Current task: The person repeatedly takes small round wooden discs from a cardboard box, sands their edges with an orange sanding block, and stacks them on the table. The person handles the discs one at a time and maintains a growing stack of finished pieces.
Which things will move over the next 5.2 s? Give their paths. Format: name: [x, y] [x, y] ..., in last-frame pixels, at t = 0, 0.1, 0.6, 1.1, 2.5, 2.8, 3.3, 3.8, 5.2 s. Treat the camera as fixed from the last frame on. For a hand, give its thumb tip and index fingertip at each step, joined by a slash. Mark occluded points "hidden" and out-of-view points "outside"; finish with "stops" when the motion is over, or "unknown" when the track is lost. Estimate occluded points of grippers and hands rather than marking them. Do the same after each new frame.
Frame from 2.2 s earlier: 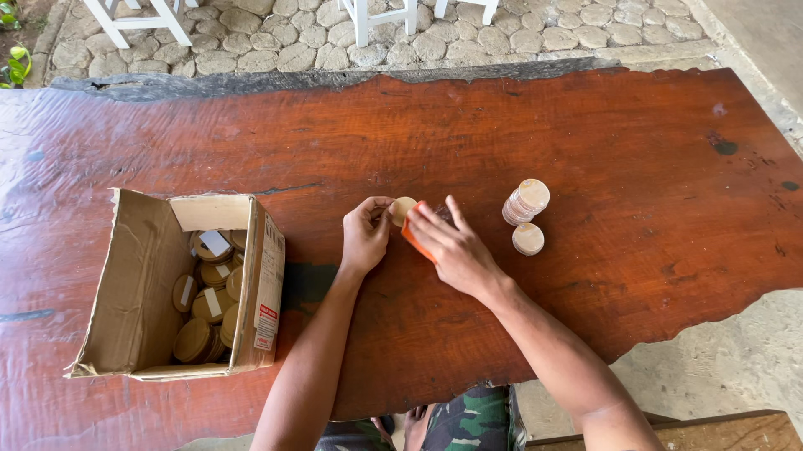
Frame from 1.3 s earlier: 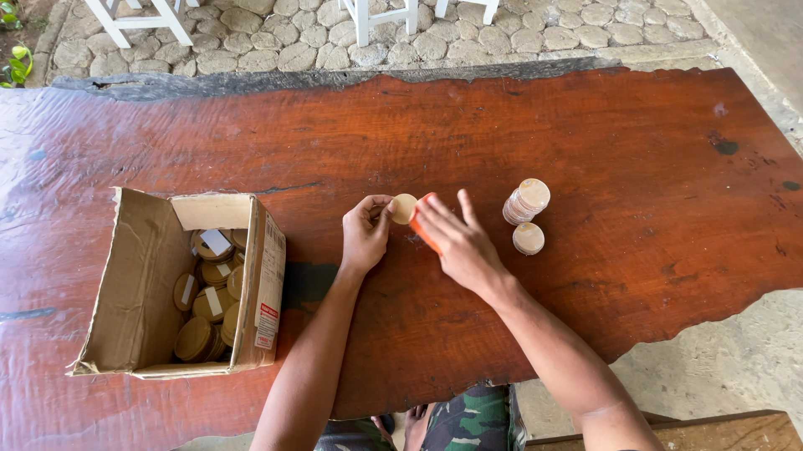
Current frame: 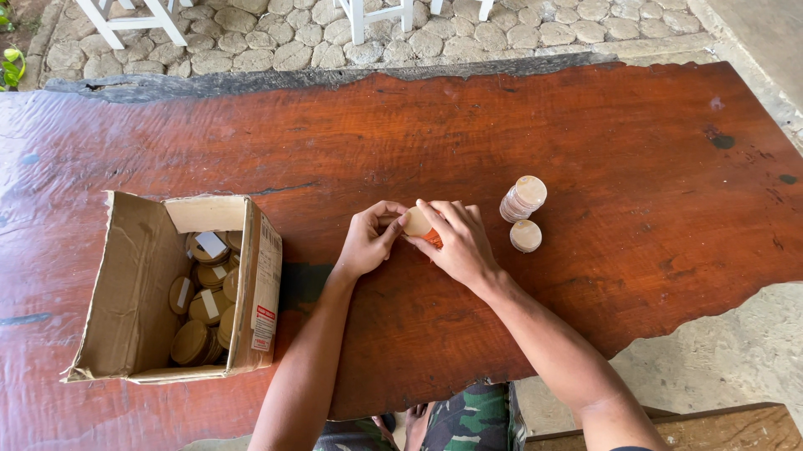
round wooden disc: [417, 222] [418, 221] [447, 225] [531, 238] stops
left hand: [405, 216]/[409, 214] [405, 216]/[409, 215] [383, 201]/[392, 205] [386, 201]/[394, 206] [384, 203]/[391, 205] [384, 201]/[390, 204] [380, 206]/[383, 199] [251, 318]/[263, 302] [222, 272]/[216, 272]
right hand: [411, 240]/[418, 202] [412, 240]/[418, 202] [437, 242]/[453, 211] [515, 252]/[542, 234] [461, 266]/[478, 236] [416, 269]/[424, 222] [427, 228]/[422, 220] [428, 224]/[423, 219] [423, 222]/[423, 218]

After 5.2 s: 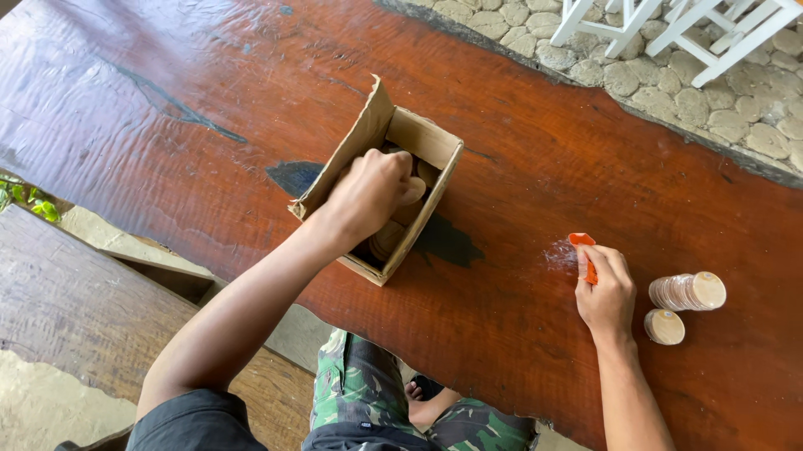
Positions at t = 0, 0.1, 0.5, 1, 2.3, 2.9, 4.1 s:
orange sandpaper: [586, 257] [586, 255] [599, 258] [620, 259] [609, 251] [586, 254] [583, 258]
round wooden disc: [410, 190] [411, 178] [542, 282] [562, 251] [581, 238] [581, 227] [582, 231]
left hand: [405, 191]/[399, 188] [400, 174]/[402, 174] [523, 277]/[538, 271] [554, 251]/[556, 244] [573, 238]/[568, 236] [572, 228]/[566, 228] [574, 229]/[573, 230]
right hand: [582, 251]/[582, 248] [582, 251]/[581, 246] [596, 253]/[596, 243] [618, 258]/[624, 245] [603, 258]/[605, 234] [591, 276]/[579, 239] [560, 267]/[582, 241]

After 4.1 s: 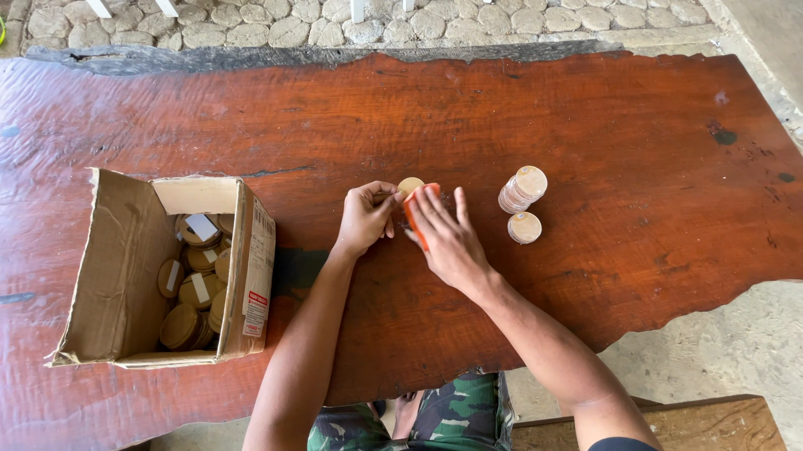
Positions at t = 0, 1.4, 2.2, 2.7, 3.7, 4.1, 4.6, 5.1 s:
right hand: [408, 234]/[410, 202] [415, 228]/[417, 197] [403, 240]/[402, 211] [410, 233]/[410, 203] [403, 241]/[401, 217] [411, 231]/[412, 203] [405, 238]/[406, 211] [410, 235]/[409, 204]

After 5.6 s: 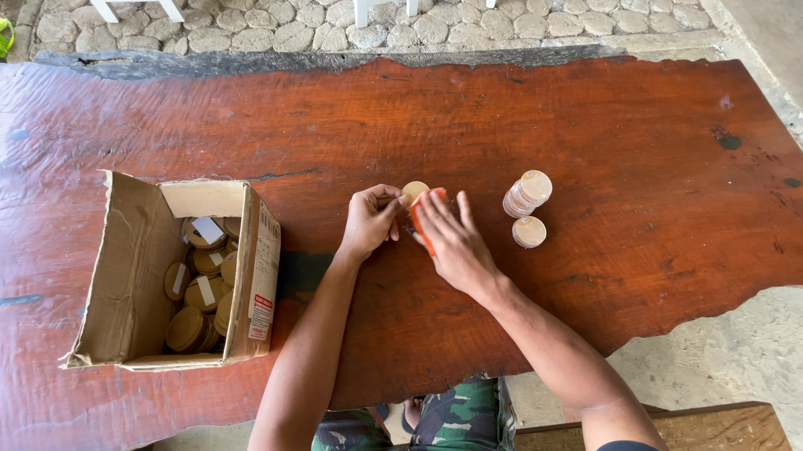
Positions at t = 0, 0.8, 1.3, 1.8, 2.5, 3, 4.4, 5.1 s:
orange sandpaper: [427, 220] [413, 234] [431, 220] [413, 232] [413, 236] [431, 216] stops
right hand: [414, 237]/[416, 208] [403, 251]/[402, 224] [418, 235]/[422, 206] [404, 249]/[403, 221] [404, 254]/[401, 229] [422, 231]/[423, 204] stops

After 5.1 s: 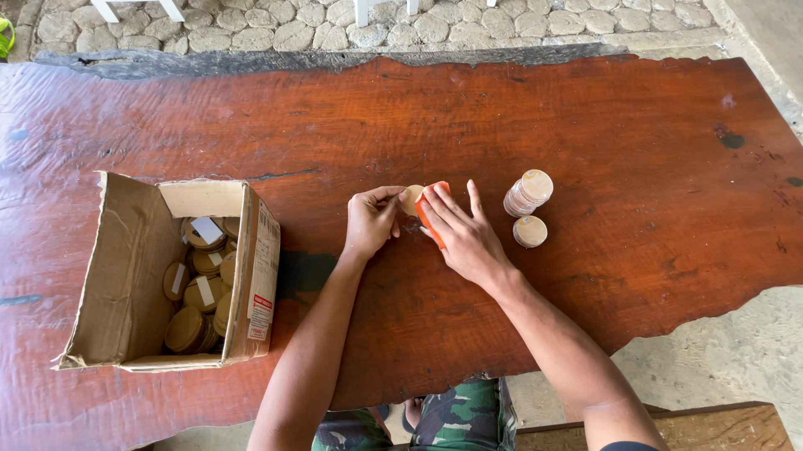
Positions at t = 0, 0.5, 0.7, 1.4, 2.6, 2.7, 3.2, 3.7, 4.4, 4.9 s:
orange sandpaper: [432, 214] [416, 236] [430, 216] [429, 215] [415, 238] [417, 230] [420, 223] [415, 234] [415, 236] [429, 224]
round wooden disc: [413, 199] [414, 200] [412, 201] [411, 200] [412, 201] [412, 200] [413, 201] [412, 200] [413, 205] [413, 216]
right hand: [423, 229]/[422, 203] [408, 252]/[403, 230] [418, 234]/[416, 209] [419, 231]/[419, 205] [406, 256]/[400, 233] [409, 246]/[407, 224] [412, 242]/[410, 216] [407, 253]/[401, 230] [407, 253]/[402, 232] [421, 243]/[415, 219]

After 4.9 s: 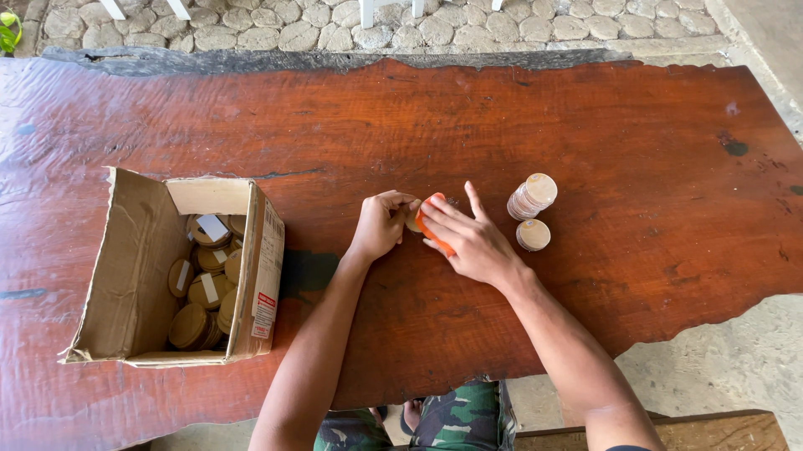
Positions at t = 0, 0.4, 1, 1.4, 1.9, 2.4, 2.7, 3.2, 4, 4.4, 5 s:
orange sandpaper: [434, 224] [424, 243] [428, 233] [423, 242] [430, 227] [422, 241] [422, 241] [427, 228] [433, 223] [422, 240] [428, 231]
right hand: [425, 243]/[420, 220] [415, 260]/[413, 244] [419, 250]/[420, 234] [411, 259]/[412, 245] [422, 243]/[419, 222] [413, 256]/[415, 243] [413, 254]/[414, 239] [419, 242]/[419, 220] [422, 239]/[420, 217] [412, 253]/[412, 235] [417, 243]/[418, 225]

